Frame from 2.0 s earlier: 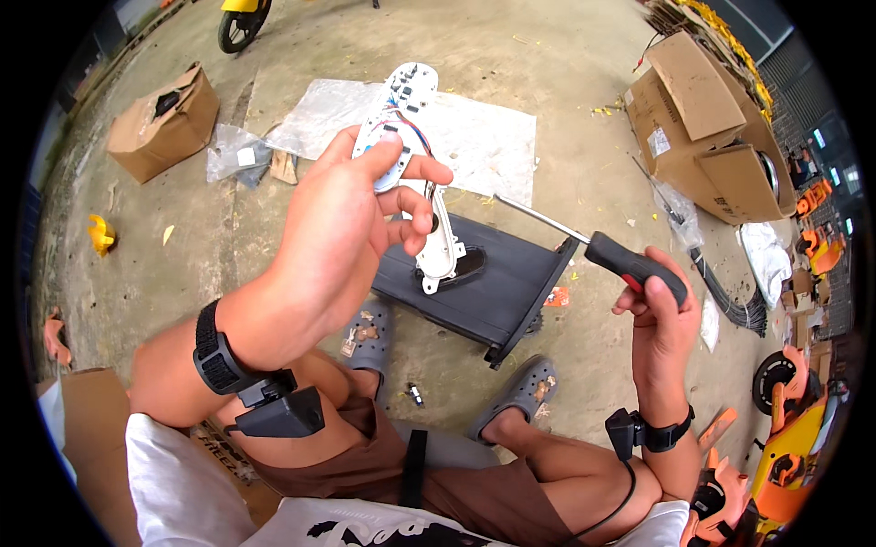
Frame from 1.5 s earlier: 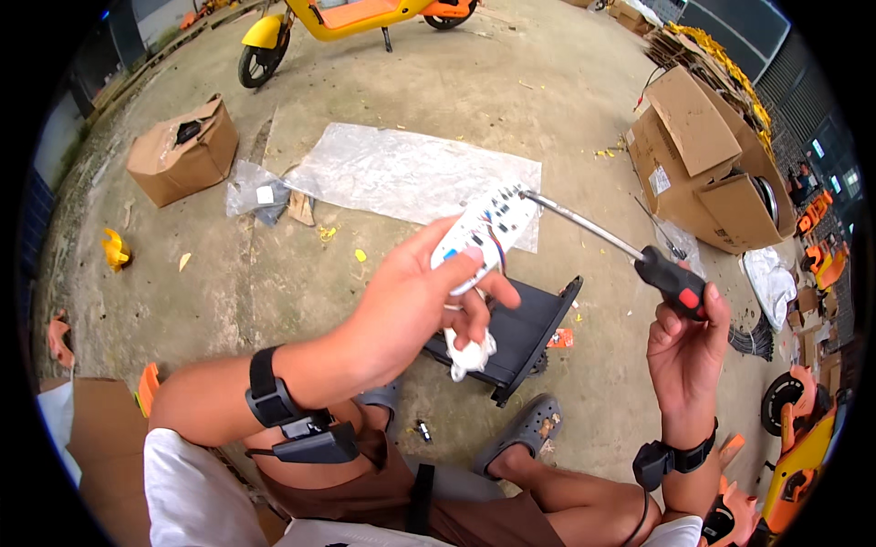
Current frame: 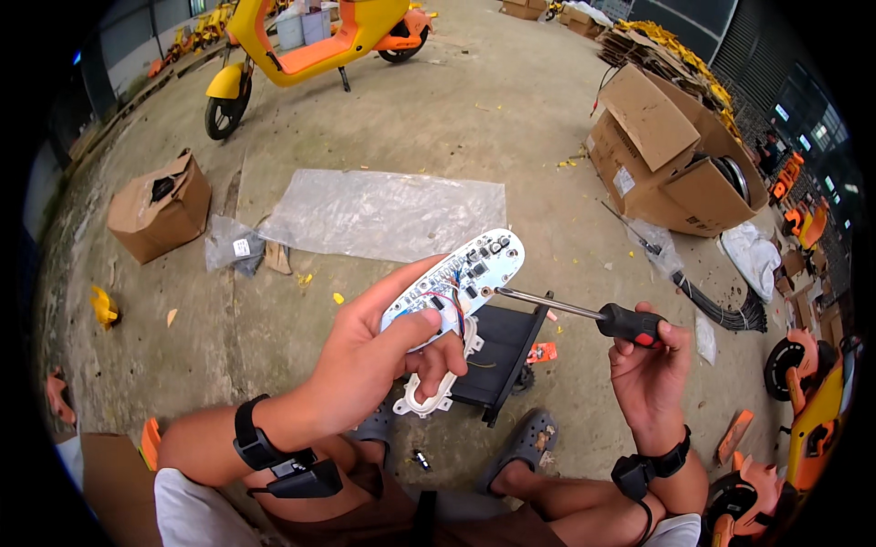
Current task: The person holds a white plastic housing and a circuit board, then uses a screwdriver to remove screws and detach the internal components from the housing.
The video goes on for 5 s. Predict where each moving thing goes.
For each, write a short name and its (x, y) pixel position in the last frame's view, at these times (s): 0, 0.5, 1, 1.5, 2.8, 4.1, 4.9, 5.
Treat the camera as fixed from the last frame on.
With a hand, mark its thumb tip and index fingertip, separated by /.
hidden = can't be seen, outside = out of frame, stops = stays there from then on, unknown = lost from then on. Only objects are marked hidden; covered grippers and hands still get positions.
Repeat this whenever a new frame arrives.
white oval circuit board with wired plastic housing: (453, 286) (454, 286) (456, 296) (450, 292) (444, 295) stops
left hand: (434, 315)/(451, 264) (440, 315)/(452, 262) (440, 315)/(464, 279) (437, 309)/(461, 278) (435, 313)/(450, 276) (436, 314)/(454, 280) (428, 314)/(453, 295) (426, 314)/(452, 296)

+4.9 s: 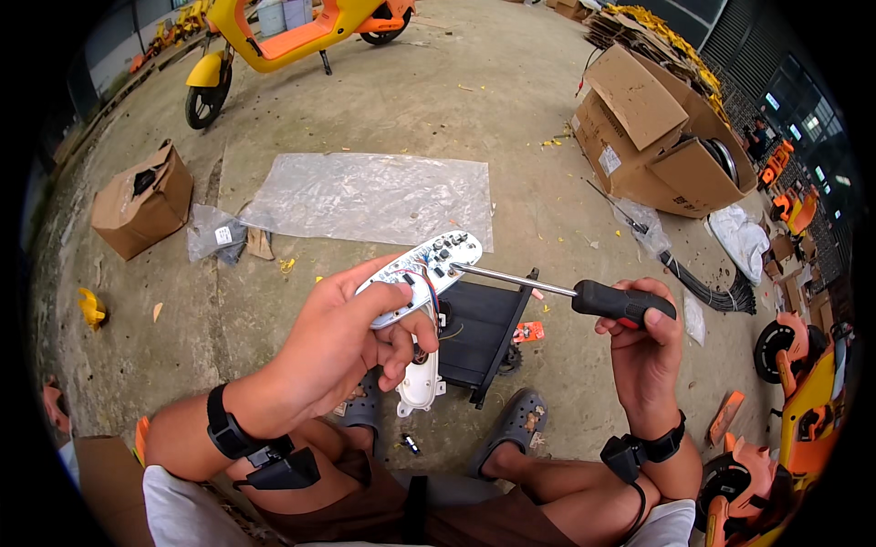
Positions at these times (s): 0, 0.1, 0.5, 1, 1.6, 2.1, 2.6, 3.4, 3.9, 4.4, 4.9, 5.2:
black and red screwdriver: (587, 298) (586, 298) (585, 297) (581, 300) (578, 303) (583, 298) (584, 295) (588, 293) (610, 293) (609, 308) stops
right hand: (656, 312)/(637, 281) (655, 314)/(636, 281) (651, 319)/(637, 281) (649, 327)/(640, 283) (645, 334)/(640, 288) (653, 308)/(631, 281) (654, 296)/(627, 280) (661, 284)/(627, 278) (693, 292)/(659, 274) (691, 311)/(666, 284) unknown

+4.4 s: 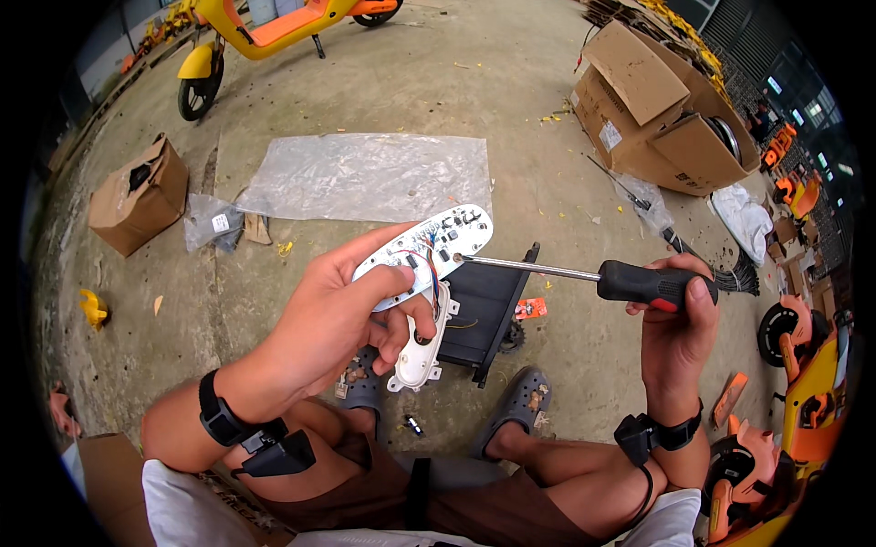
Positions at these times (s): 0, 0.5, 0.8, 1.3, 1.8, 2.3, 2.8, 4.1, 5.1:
white oval circuit board with wired plastic housing: (421, 251) (423, 254) (422, 253) (421, 252) (420, 258) (419, 261) (417, 261) (496, 289) (457, 295)
black and red screwdriver: (613, 280) (610, 279) (608, 278) (607, 277) (601, 280) (592, 279) (585, 288) (645, 296) (613, 278)

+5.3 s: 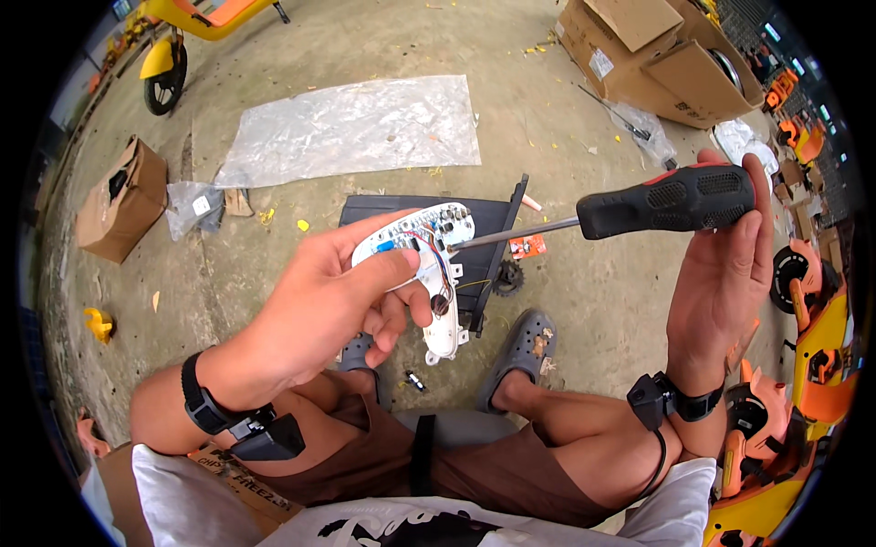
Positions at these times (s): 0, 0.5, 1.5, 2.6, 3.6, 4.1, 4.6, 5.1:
white oval circuit board with wired plastic housing: (413, 242) (426, 252) (438, 262) (419, 243) (416, 234) (419, 232) (428, 211) (437, 228)
black and red screwdriver: (606, 215) (631, 228) (644, 235) (632, 226) (625, 226) (636, 219) (617, 248) (523, 280)
left hand: (416, 253)/(441, 227) (425, 264)/(448, 234) (441, 279)/(463, 249) (415, 255)/(443, 224) (409, 252)/(431, 215) (411, 252)/(432, 210) (412, 245)/(430, 196) (414, 253)/(440, 214)
right hand: (759, 218)/(739, 150) (780, 233)/(769, 161) (790, 247)/(774, 163) (784, 261)/(778, 169) (763, 267)/(760, 155) (774, 249)/(756, 167) (617, 214)/(611, 168) (472, 305)/(464, 266)

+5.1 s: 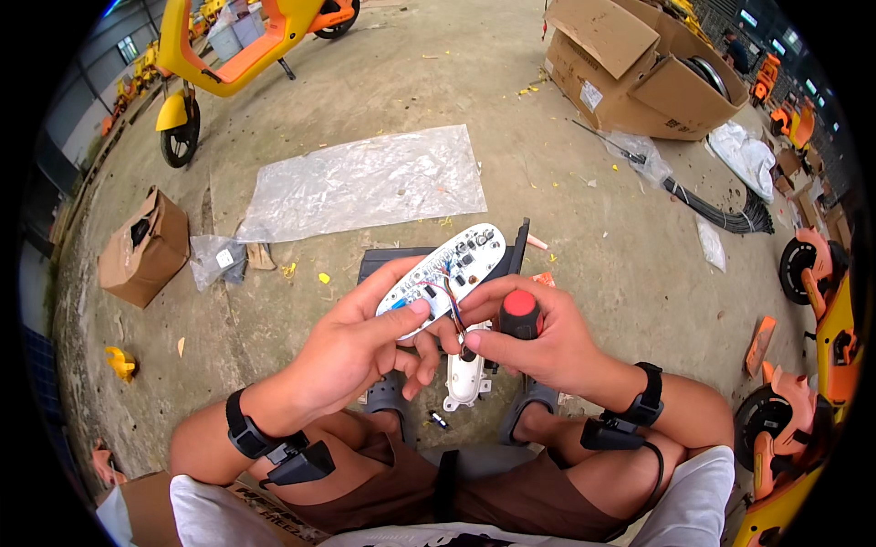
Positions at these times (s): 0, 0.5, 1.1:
white oval circuit board with wired plastic housing: (442, 279) (428, 279) (282, 220)
black and red screwdriver: (519, 316) (517, 328) (498, 279)
left hand: (425, 301)/(445, 267) (413, 279)/(432, 279) (266, 220)/(316, 214)
right hand: (476, 340)/(469, 309) (474, 344)/(465, 308) (526, 246)/(519, 254)

